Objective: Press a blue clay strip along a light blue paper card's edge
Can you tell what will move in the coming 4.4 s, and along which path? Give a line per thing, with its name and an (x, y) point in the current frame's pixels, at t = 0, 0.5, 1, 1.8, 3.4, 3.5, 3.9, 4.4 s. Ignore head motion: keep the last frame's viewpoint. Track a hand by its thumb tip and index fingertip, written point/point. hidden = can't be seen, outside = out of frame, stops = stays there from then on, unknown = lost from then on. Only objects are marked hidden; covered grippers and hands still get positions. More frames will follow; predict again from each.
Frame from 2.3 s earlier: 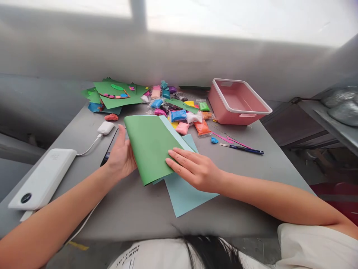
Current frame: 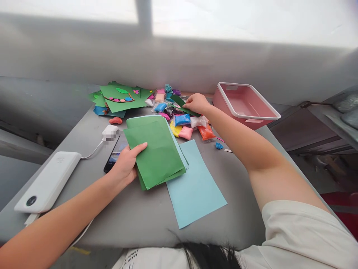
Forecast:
stack of blue and green paper: (157, 152) (157, 150) (157, 151) (158, 151) (178, 150) (180, 149) (169, 145) (169, 147)
small green paper sheet: (154, 153) (154, 153) (154, 153) (155, 153) (169, 153) (169, 152) (161, 147) (165, 150)
green paper strip: (180, 102) (177, 103) (173, 104) (248, 145) (256, 147) stops
light blue paper sheet: hidden hidden hidden hidden (203, 148) (207, 146) (196, 142) (209, 124)
left hand: (148, 144)/(148, 139) (148, 144)/(148, 139) (147, 144)/(148, 139) (151, 143)/(152, 139) (157, 138)/(166, 138) (157, 137)/(166, 137) (149, 136)/(156, 132) (159, 140)/(163, 136)

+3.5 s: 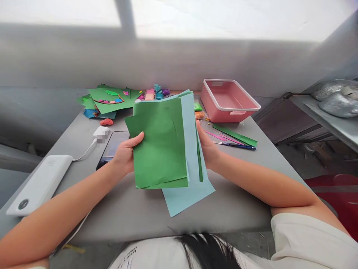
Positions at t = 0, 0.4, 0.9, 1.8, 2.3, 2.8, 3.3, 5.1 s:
stack of blue and green paper: (167, 143) (155, 140) (156, 142) (153, 138) (154, 149) (151, 153) (160, 158) (178, 48)
small green paper sheet: (158, 147) (149, 143) (153, 145) (148, 132) (152, 136) hidden hidden hidden
light blue paper sheet: (191, 138) (180, 135) (190, 118) (214, 74) (196, 117) (187, 120) (178, 139) hidden
left hand: (145, 134)/(155, 134) (137, 133)/(145, 129) (146, 136)/(151, 133) (120, 127)/(148, 128) (133, 130)/(145, 131) (134, 132)/(150, 135) (156, 143)/(148, 134) (165, 162)/(160, 146)
right hand: (193, 123)/(171, 142) (185, 134)/(181, 139) unknown

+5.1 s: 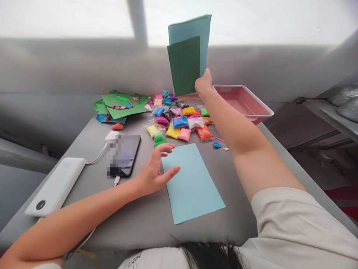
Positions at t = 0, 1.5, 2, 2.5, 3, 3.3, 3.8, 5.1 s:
light blue paper card: (193, 182) (193, 182) (189, 186) (191, 183) (188, 185) (187, 186) (186, 179) (181, 169)
stack of blue and green paper: (189, 55) (205, 86) (203, 90) stops
left hand: (177, 168)/(173, 151) (175, 166)/(178, 159) (180, 185)/(181, 160) (177, 176)/(180, 163) (168, 195)/(178, 176) (167, 196)/(180, 179) (170, 184)/(183, 190) (177, 202)/(178, 200)
right hand: (198, 76)/(198, 72) (191, 92)/(192, 89) (194, 193)/(182, 169) (209, 221)/(203, 214) unknown

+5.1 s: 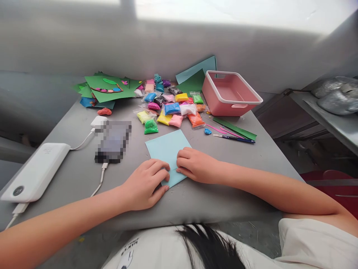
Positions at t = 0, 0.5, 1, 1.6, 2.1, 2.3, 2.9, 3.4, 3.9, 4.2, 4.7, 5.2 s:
light blue paper card: (170, 153) (174, 154) (174, 154) (174, 156) (177, 155) (175, 155) (175, 155) (175, 157) (172, 159) (166, 164) (162, 163) (162, 168)
dark blue craft knife: (235, 138) (235, 138) (235, 138) (235, 138) (235, 138) (235, 138) (235, 138) (235, 138) (233, 137) (228, 143) (196, 163) (195, 173)
left hand: (166, 184)/(166, 182) (165, 184)/(166, 182) (164, 185)/(165, 181) (164, 185)/(165, 180) (161, 185)/(165, 180) (159, 182)/(165, 181) (161, 186)/(164, 180) (162, 186)/(166, 180) (163, 194)/(174, 176) (170, 195)/(169, 176) (177, 181)/(175, 178) (174, 179)/(185, 169)
right hand: (177, 169)/(181, 170) (180, 203)/(170, 187) (176, 215)/(168, 186) (204, 183)/(198, 174) (187, 198)/(175, 186) (178, 201)/(166, 190) (177, 197)/(175, 192) (204, 184)/(194, 179) (232, 140)/(229, 134) (229, 144)/(230, 145) (204, 162)/(196, 163) (202, 171)/(194, 171)

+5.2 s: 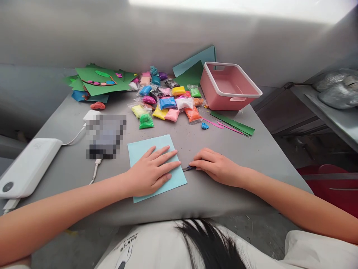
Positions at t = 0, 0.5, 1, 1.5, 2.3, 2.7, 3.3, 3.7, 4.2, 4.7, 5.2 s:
light blue paper card: (157, 163) (152, 157) (153, 152) (152, 153) (152, 154) (152, 154) (152, 154) (152, 154) (153, 155) (153, 155) (153, 158)
dark blue craft knife: (190, 168) (186, 156) (188, 160) (188, 163) (187, 160) (187, 162) (185, 166) (184, 168) (195, 157) (189, 162) (184, 168)
left hand: (169, 174)/(180, 165) (165, 164)/(177, 162) (168, 175)/(180, 161) (166, 173)/(179, 160) (169, 171)/(180, 159) (169, 171)/(180, 159) (169, 170)/(180, 159) (169, 170)/(180, 159) (176, 180)/(175, 158) (170, 169)/(178, 163) (163, 167)/(174, 161)
right hand: (197, 166)/(189, 166) (192, 152)/(185, 154) (194, 159)/(186, 161) (195, 162)/(186, 164) (195, 158)/(186, 161) (196, 160)/(187, 162) (194, 164)/(185, 166) (195, 166)/(186, 168) (207, 156)/(197, 156) (198, 161)/(188, 162) (195, 167)/(183, 167)

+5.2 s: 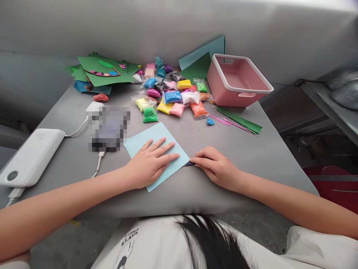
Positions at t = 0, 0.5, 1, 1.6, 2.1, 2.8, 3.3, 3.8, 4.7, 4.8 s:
dark blue craft knife: (190, 163) (191, 156) (189, 159) (188, 162) (186, 164) (182, 168) (179, 170) (177, 173) (174, 175) (173, 176)
right hand: (199, 163)/(188, 162) (199, 155)/(191, 156) (197, 159)/(188, 159) (195, 162)/(186, 162) (194, 163)/(185, 164) (190, 167)/(181, 168) (188, 170)/(180, 170) (186, 173)/(175, 173) (185, 175)/(172, 174) (184, 176)/(172, 175)

